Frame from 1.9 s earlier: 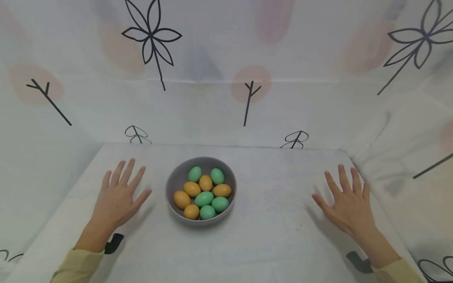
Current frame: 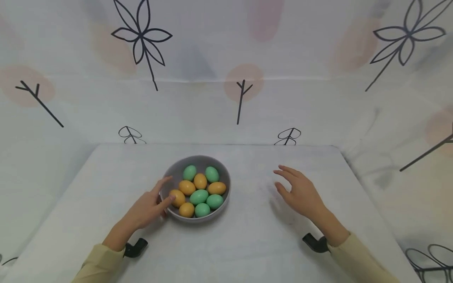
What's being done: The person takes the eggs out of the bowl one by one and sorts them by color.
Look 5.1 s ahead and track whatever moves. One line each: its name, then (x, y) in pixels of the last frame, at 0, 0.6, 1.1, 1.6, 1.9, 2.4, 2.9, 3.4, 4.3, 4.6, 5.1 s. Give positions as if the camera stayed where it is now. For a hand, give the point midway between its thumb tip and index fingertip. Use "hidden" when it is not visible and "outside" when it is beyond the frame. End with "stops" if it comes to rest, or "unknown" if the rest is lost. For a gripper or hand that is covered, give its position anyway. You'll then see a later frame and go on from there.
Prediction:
orange egg: (187, 187) (187, 187) (187, 187) (187, 187) (187, 187) (187, 187) (186, 189) (184, 189) (183, 182) (192, 173) (223, 164)
right hand: (282, 179) (240, 169) (213, 160) (193, 164) (189, 175) (195, 185) (191, 188) (189, 189) (187, 185) (197, 174) (229, 165)

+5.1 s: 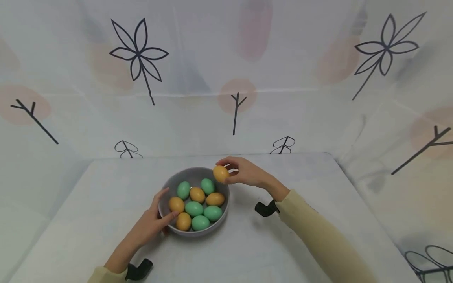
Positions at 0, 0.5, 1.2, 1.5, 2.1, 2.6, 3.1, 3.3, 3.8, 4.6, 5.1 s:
orange egg: (221, 174) (242, 180) (244, 188) stops
orange egg: (197, 194) (197, 194) (197, 194) (197, 194) (197, 194) (197, 194) (197, 194) (197, 194) (197, 194) (198, 193) (200, 185)
right hand: (226, 174) (246, 180) (250, 189) (250, 188) (250, 181) (226, 179) (200, 182) (194, 183) (196, 191) (201, 198) (204, 188)

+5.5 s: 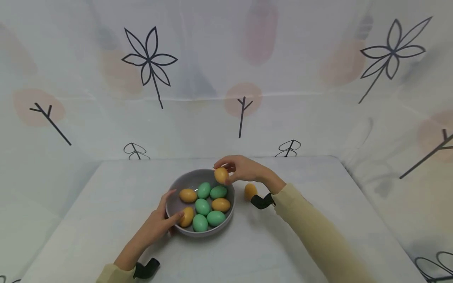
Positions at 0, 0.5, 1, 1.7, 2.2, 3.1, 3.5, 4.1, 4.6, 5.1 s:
orange egg: (222, 175) (255, 176) (264, 187) (263, 191) stops
right hand: (226, 177) (260, 176) (270, 187) (270, 190) (272, 185) (240, 177) (214, 176) (190, 188) (189, 198) (190, 201)

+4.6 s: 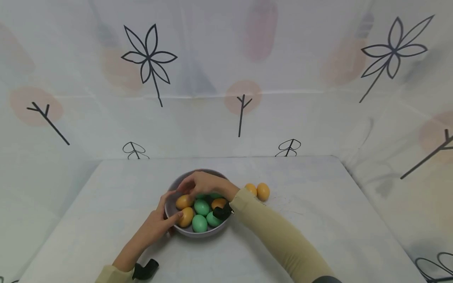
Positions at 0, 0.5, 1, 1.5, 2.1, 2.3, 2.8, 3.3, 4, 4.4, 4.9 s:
orange egg: (185, 202) (185, 200) (186, 195) (197, 183) (224, 171) (235, 168) (264, 170) (275, 184) (276, 191) stops
right hand: (189, 197) (190, 200) (191, 196) (199, 183) (228, 170) (239, 168) (268, 170) (281, 183) (280, 189) (281, 187) (281, 180)

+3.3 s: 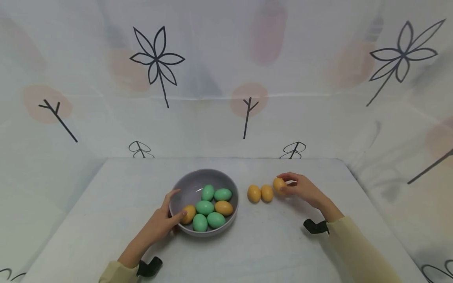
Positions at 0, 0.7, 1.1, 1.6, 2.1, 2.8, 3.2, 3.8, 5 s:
orange egg: (224, 208) (224, 208) (224, 208) (224, 208) (224, 208) (224, 208) (224, 208) (225, 206) (230, 197)
right hand: (285, 185) (284, 190) (285, 189) (286, 182) (264, 181) (227, 193) (226, 205) (228, 209) (235, 198)

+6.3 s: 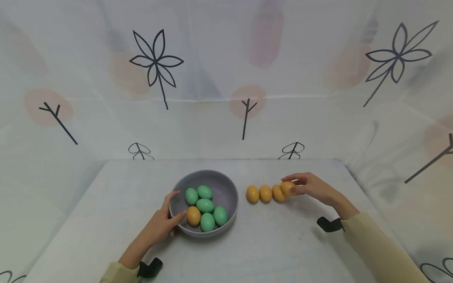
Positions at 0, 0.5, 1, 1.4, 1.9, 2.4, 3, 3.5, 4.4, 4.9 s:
right hand: (293, 187) (298, 191) (298, 192) (296, 192) (297, 191) (296, 186) (277, 186) (255, 187) (211, 196) (197, 211)

